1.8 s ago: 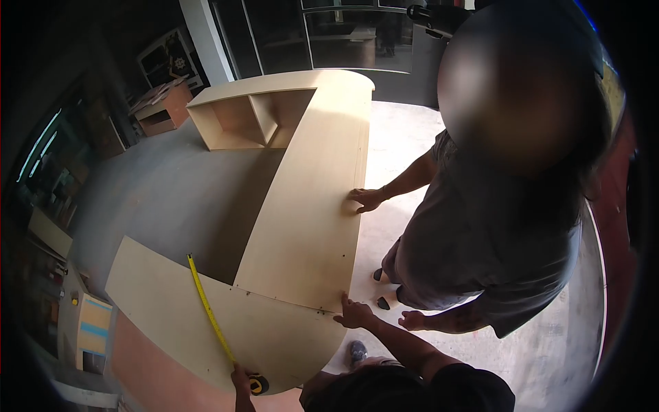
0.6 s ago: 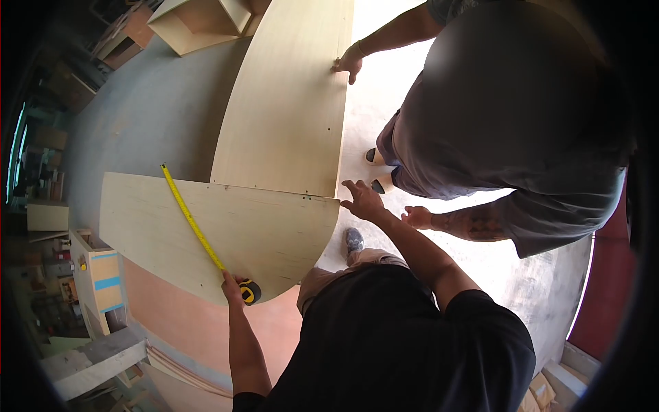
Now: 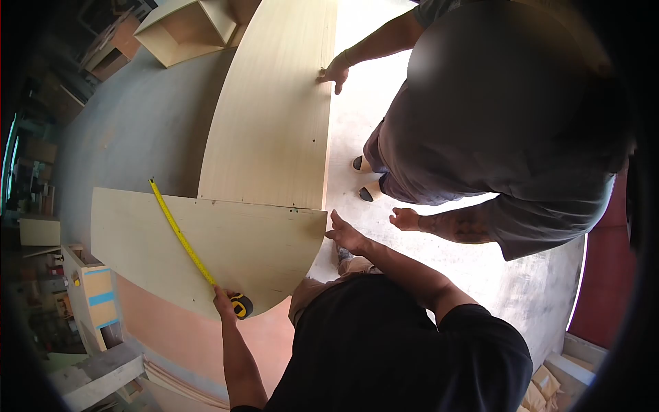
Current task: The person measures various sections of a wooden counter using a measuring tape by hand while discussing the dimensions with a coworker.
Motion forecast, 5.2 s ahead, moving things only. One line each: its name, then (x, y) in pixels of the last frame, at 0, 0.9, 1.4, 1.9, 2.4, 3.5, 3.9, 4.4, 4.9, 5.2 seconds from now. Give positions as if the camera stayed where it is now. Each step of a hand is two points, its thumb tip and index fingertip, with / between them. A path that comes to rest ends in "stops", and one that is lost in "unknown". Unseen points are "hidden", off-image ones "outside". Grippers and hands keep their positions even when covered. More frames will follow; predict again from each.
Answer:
right hand: (325, 237)/(328, 214) (319, 253)/(312, 244) (316, 215)/(317, 213) (315, 222)/(314, 226) (311, 241)/(314, 243) (320, 233)/(317, 228) (320, 231)/(319, 232) (320, 228)/(324, 236) stops

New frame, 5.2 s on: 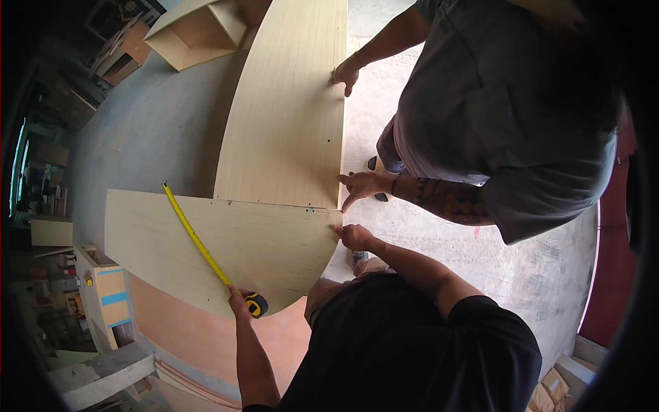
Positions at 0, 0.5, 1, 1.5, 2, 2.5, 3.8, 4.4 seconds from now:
right hand: (336, 227)/(339, 235) (336, 227)/(339, 234) (335, 226)/(339, 235) (334, 226)/(341, 236) (334, 226)/(342, 235) (333, 226)/(346, 239) (339, 210)/(339, 213) (336, 220)/(340, 219)

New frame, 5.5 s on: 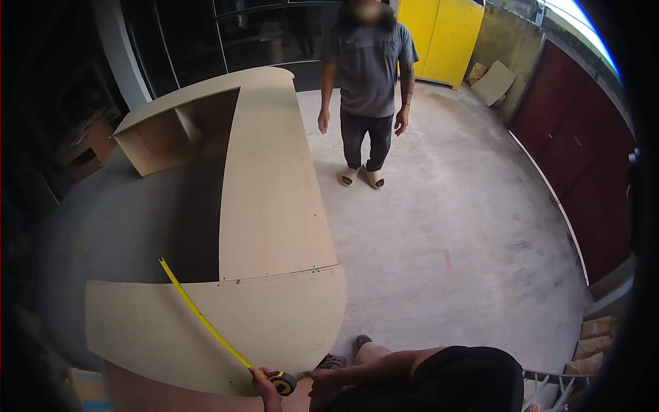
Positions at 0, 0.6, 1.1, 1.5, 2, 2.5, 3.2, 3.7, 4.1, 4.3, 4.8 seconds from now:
yellow and black tape measure: (281, 383) outside outside outside outside outside outside outside outside outside outside
left hand: (246, 371)/(264, 373) outside outside outside outside outside outside outside outside outside outside
right hand: (305, 354)/(307, 363) (370, 391)/(375, 397) (409, 368)/(413, 373) (351, 346)/(346, 350) (328, 342)/(324, 344) (348, 321)/(348, 310) (341, 325)/(341, 302) (314, 390)/(321, 367) outside/(273, 402) outside outside

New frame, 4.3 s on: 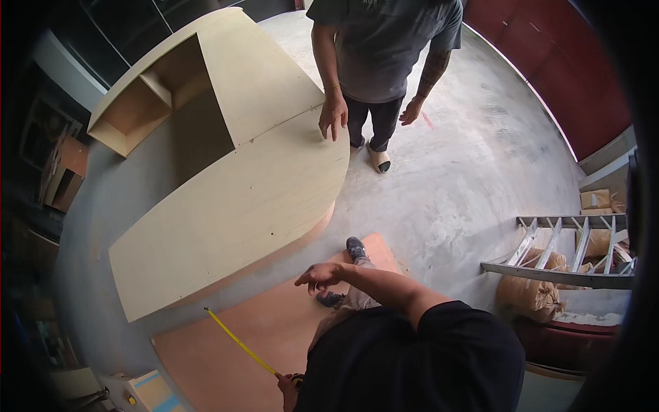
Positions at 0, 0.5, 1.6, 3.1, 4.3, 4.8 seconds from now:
yellow and black tape measure: (297, 380) (303, 366) (354, 352) (334, 351) (358, 359) (362, 363)
left hand: (275, 371)/(291, 376) (284, 359)/(300, 363) (337, 347)/(352, 349) (336, 348)/(351, 351) (345, 354)/(359, 352) (348, 356)/(356, 354)
right hand: (303, 282)/(298, 284) (365, 255)/(367, 260) (402, 232)/(404, 236) (404, 248)/(408, 254) (357, 153)/(350, 140) (376, 210)/(372, 203)

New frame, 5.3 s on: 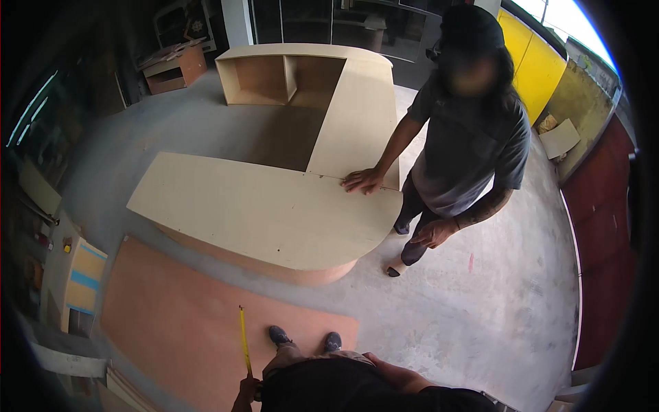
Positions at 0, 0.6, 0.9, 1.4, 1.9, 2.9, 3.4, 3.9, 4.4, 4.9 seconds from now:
yellow and black tape measure: (255, 388) (251, 359) (247, 372) (250, 378) (245, 385) (213, 365) (227, 393) (241, 383) (256, 372) (244, 374)
left hand: (250, 372)/(260, 382) (249, 363)/(256, 374) (250, 369)/(258, 379) (249, 372)/(258, 382) (247, 369)/(247, 378) (212, 368)/(218, 377) (224, 376)/(230, 387) (256, 370)/(260, 381) (266, 351)/(269, 364) (263, 359)/(267, 371)
right hand: (361, 358)/(360, 359) (439, 135)/(438, 126) (423, 102)/(403, 84) (351, 338)/(358, 339) (369, 355)/(369, 357) (298, 345)/(299, 344) (354, 273)/(345, 278) (376, 238)/(367, 237) (376, 237)/(364, 240) (369, 243)/(355, 246)

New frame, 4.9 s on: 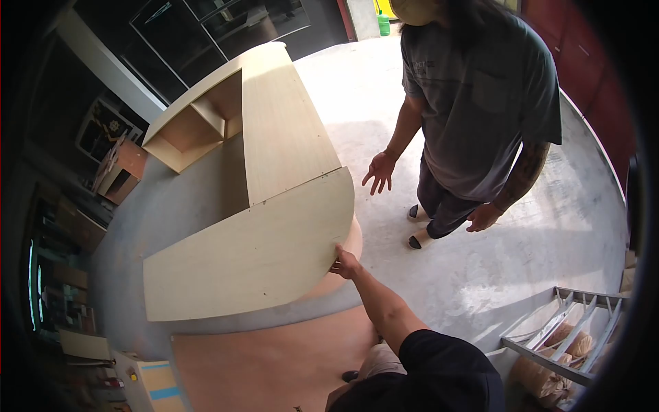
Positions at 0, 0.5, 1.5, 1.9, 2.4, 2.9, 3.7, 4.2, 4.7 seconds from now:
yellow and black tape measure: (299, 409) outside (375, 363) (379, 378) (283, 369) (284, 363) (323, 362) (316, 377) (316, 381)
left hand: (307, 390)/(317, 398) outside (277, 358)/(283, 358) (241, 311)/(250, 311) (234, 303)/(243, 302) (235, 304)/(253, 304) (235, 303)/(253, 302) (257, 312)/(271, 315) (276, 318)/(280, 321)
right hand: (337, 244)/(328, 252) (336, 294)/(331, 298) (356, 360)/(360, 363) (366, 367)/(369, 372) (278, 354)/(278, 359) (278, 347)/(277, 352) (325, 347)/(328, 347) (305, 365)/(305, 369) (307, 366)/(308, 371)

